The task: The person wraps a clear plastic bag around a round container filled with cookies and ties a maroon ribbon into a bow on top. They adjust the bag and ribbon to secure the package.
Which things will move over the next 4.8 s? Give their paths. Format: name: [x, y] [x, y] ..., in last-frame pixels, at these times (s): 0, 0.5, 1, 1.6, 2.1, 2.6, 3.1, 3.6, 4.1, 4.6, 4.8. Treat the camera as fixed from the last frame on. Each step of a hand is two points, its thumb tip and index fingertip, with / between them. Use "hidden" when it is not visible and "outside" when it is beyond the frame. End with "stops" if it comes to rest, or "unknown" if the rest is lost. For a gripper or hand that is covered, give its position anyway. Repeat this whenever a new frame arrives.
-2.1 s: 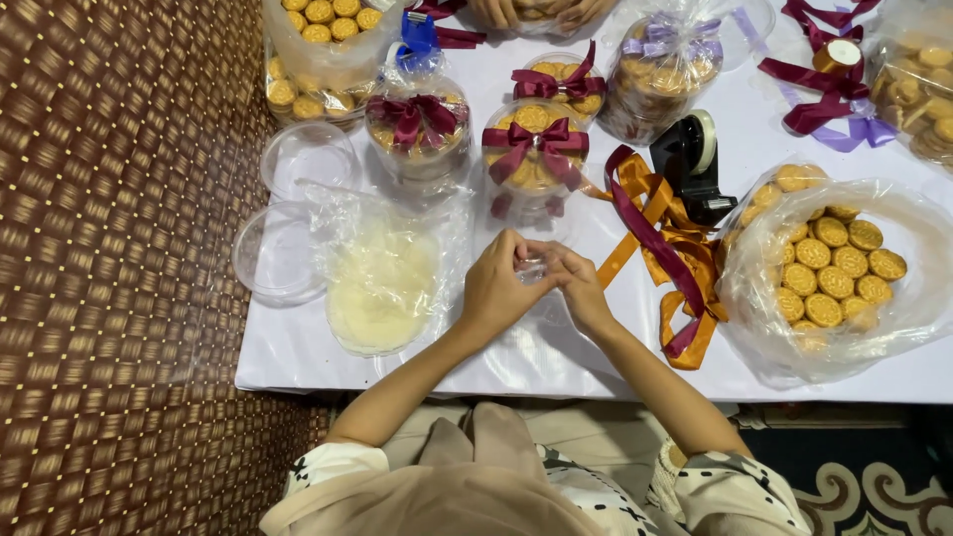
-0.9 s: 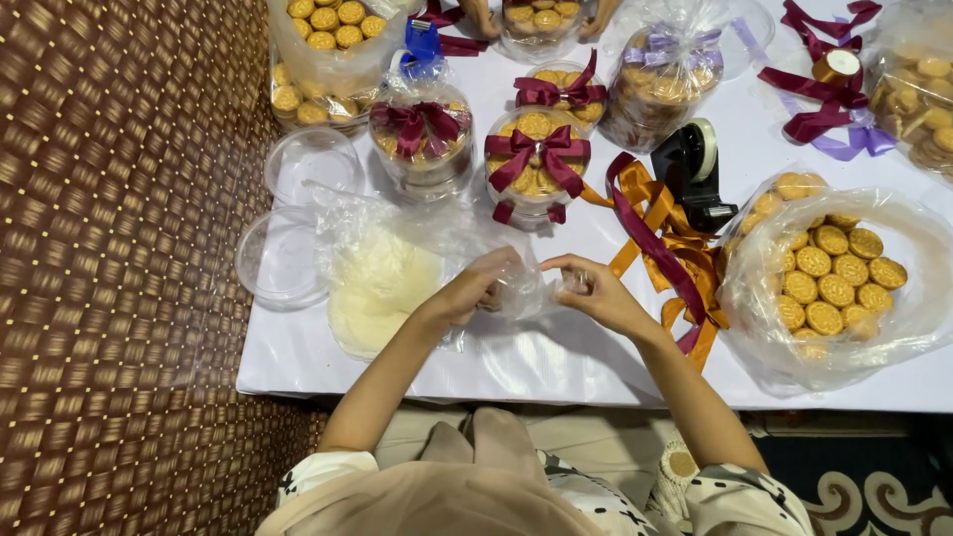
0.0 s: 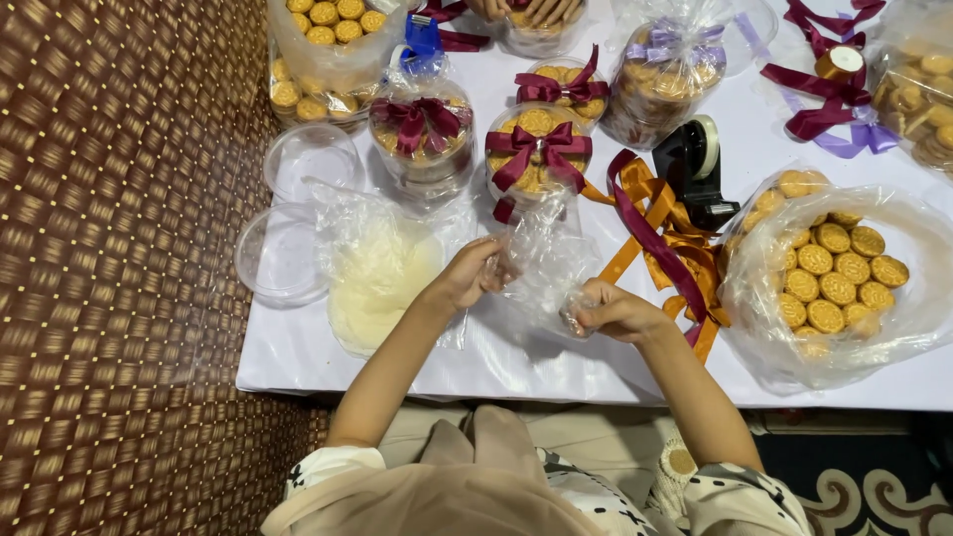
clear plastic bag: [539, 268] [537, 267] [528, 267] [514, 267] [537, 270] [542, 285] [549, 296] [545, 283] [543, 280] [542, 281] [547, 292]
left hand: [505, 239]/[510, 247] [510, 273]/[507, 268] [485, 239]/[485, 242] [479, 236]/[470, 222] [484, 275]/[507, 291] [486, 302]/[531, 248] [504, 304]/[539, 245] [497, 293]/[525, 236] [491, 294]/[528, 238] [490, 292]/[521, 248] [525, 314]/[538, 248]
right hand: [573, 318]/[579, 334] [612, 237]/[607, 272] [578, 262]/[570, 259] [554, 266]/[535, 272] [583, 276]/[599, 233] [579, 261]/[585, 242] [555, 336]/[525, 275] [530, 285]/[525, 282] [549, 316]/[532, 262] [545, 324]/[539, 279] [565, 337]/[534, 288]

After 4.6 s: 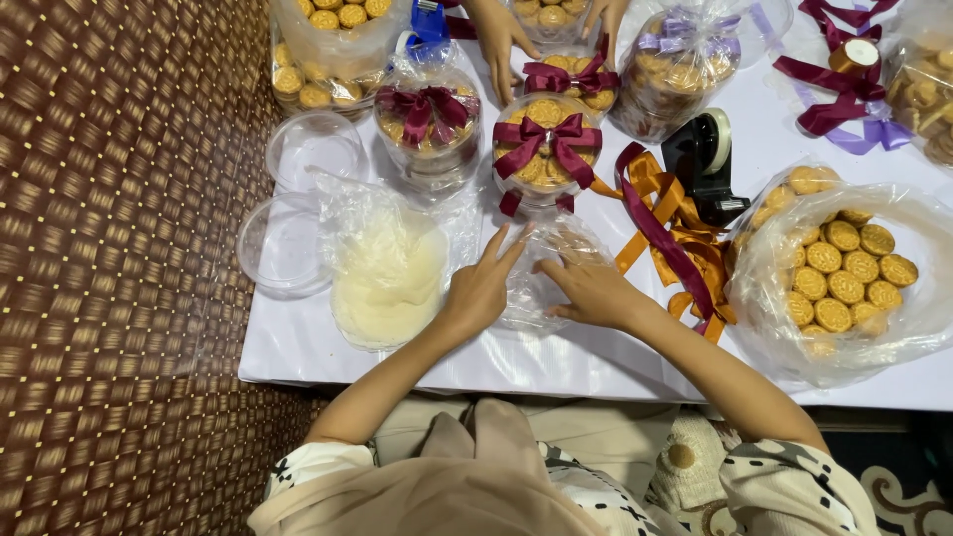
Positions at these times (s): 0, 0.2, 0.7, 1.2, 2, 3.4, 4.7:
clear plastic bag: [546, 275] [551, 286] [541, 271] [549, 271] [548, 280] [536, 291] [524, 291]
left hand: [494, 285]/[527, 241] [529, 308]/[543, 241] [489, 294]/[517, 219] [515, 293]/[529, 234] [541, 303]/[539, 283] [495, 277]/[526, 255] [486, 272]/[522, 249]
right hand: [549, 319]/[543, 273] [569, 332]/[537, 281] [546, 312]/[530, 276] [551, 289]/[547, 285] [561, 325]/[539, 263] [526, 315]/[518, 289] [511, 353]/[504, 339]

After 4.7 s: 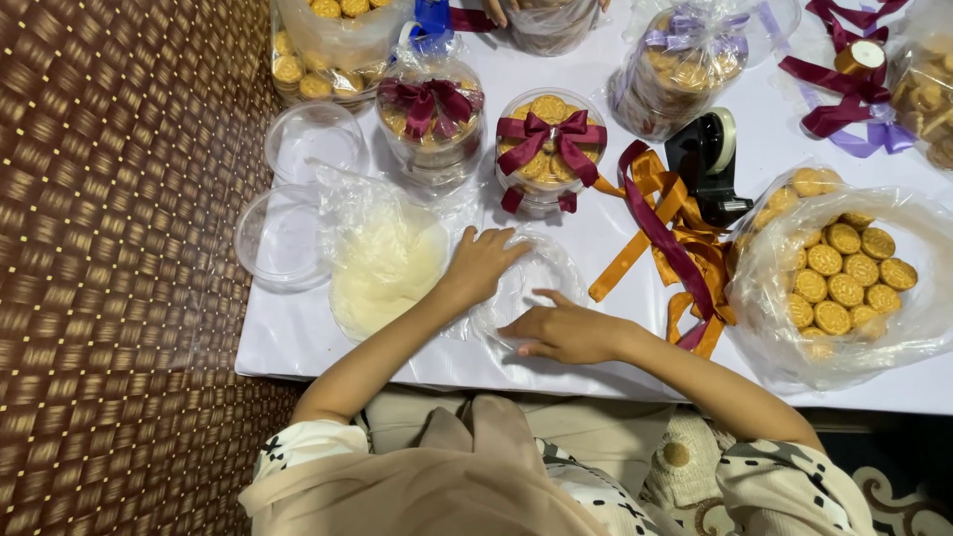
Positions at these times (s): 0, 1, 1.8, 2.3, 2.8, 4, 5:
round cookie container with maroon bow: [551, 140] [551, 140] [553, 145] [573, 229] [547, 285] [537, 279] [539, 270]
left hand: [489, 270]/[526, 248] [518, 191]/[530, 182] [482, 144]/[498, 116] [510, 215]/[524, 176] [506, 278]/[503, 244] [500, 250]/[505, 237] [483, 257]/[487, 244]
right hand: [514, 352]/[507, 338] [615, 202]/[606, 209] [605, 100]/[585, 88] [640, 198]/[618, 167] [599, 255]/[580, 230] [574, 254]/[569, 234] [575, 248]/[562, 222]

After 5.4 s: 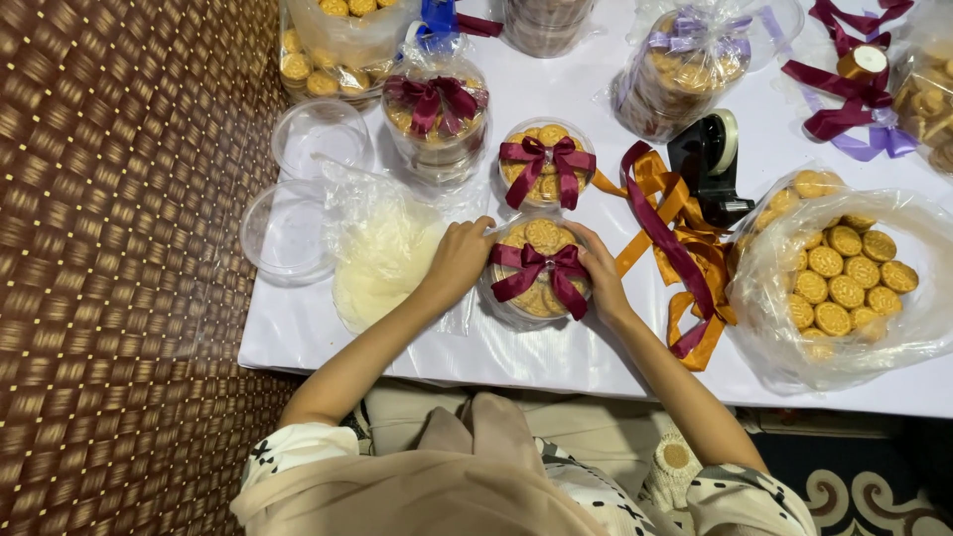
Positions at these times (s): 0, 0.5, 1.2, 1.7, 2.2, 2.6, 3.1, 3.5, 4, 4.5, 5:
round cookie container with maroon bow: [541, 268] [534, 271] [533, 266] [535, 263] [536, 261] [535, 254] stops
left hand: [486, 250]/[496, 247] [459, 226]/[473, 233] [513, 353]/[542, 295] [518, 323]/[544, 292] [522, 318]/[547, 287] [517, 318]/[542, 281] [518, 305]/[545, 283] [518, 305]/[544, 284] [521, 302]/[546, 285] [522, 305]/[532, 293] [518, 287]/[521, 283]
right hand: [576, 251]/[563, 221] [583, 249]/[572, 221] [542, 330]/[544, 327] [557, 315]/[561, 310] [546, 318]/[550, 319] [550, 306]/[548, 311] [560, 309]/[554, 301] [549, 302]/[551, 299] [563, 297]/[563, 294] [578, 289]/[575, 285] [583, 278]/[582, 278]

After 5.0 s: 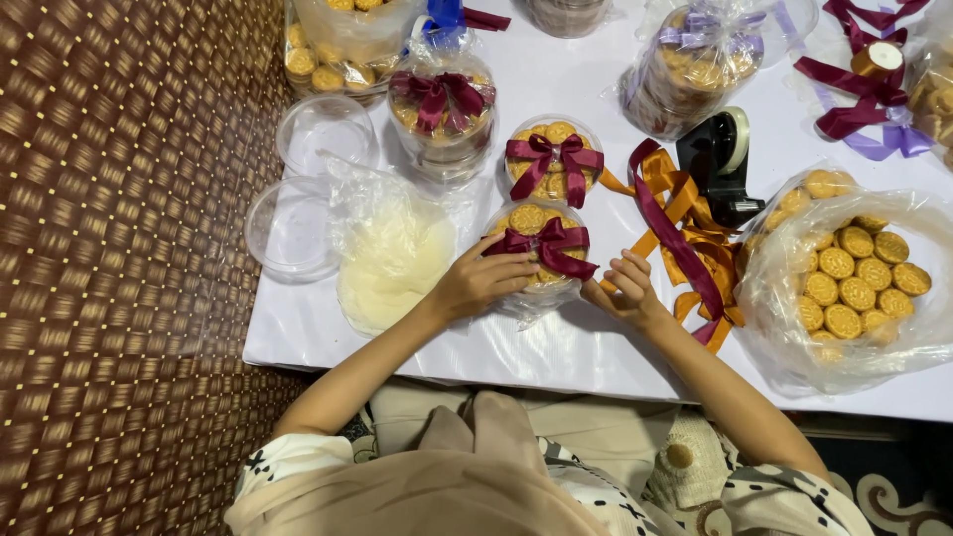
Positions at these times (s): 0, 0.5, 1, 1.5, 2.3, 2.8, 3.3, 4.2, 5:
round cookie container with maroon bow: [538, 250] [535, 252] [536, 259] [531, 264] [533, 262] [535, 263] [537, 263] [542, 273] [544, 272]
left hand: [524, 288]/[527, 284] [523, 281]/[531, 275] [529, 295]/[527, 287] [565, 293]/[578, 261] [565, 288]/[560, 266] [543, 248]/[553, 224] [523, 221]/[530, 213] [533, 232]/[539, 218] [505, 225]/[507, 231]
right hand: [589, 278]/[588, 279] [577, 274]/[584, 276] [591, 286]/[598, 285] [586, 279]/[587, 280] [599, 254]/[593, 256] [602, 254]/[590, 227] [591, 232]/[578, 236] [590, 224]/[598, 242] [569, 220]/[568, 211]

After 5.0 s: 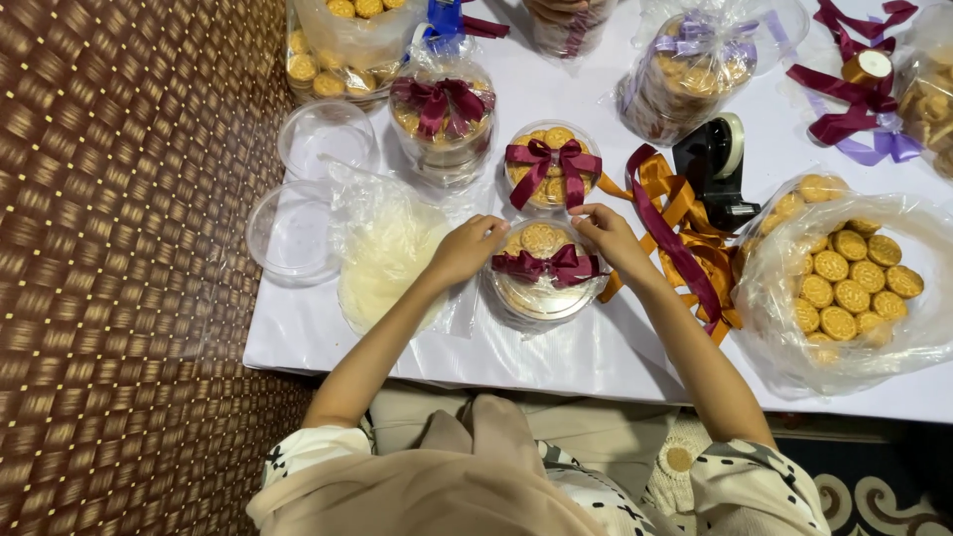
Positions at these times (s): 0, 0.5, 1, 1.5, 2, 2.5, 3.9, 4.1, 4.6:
clear plastic bag: [543, 278] [547, 279] [551, 277] [545, 277] [546, 270] [552, 266] [596, 254] [593, 250] [549, 233]
left hand: [506, 226]/[508, 233] [526, 234]/[535, 225] [530, 231]/[531, 218] [523, 228]/[522, 207] [517, 237]/[501, 200] [497, 257]/[490, 267] [492, 203]/[508, 210] [494, 236]/[511, 202] [511, 246]/[514, 241]
right hand: [569, 222]/[568, 213] [575, 211]/[569, 215] [565, 235]/[572, 223] [572, 229]/[586, 215] [577, 259]/[600, 211] [611, 244]/[620, 277] [716, 206]/[680, 217] [640, 298]/[634, 241] [564, 274]/[575, 246]

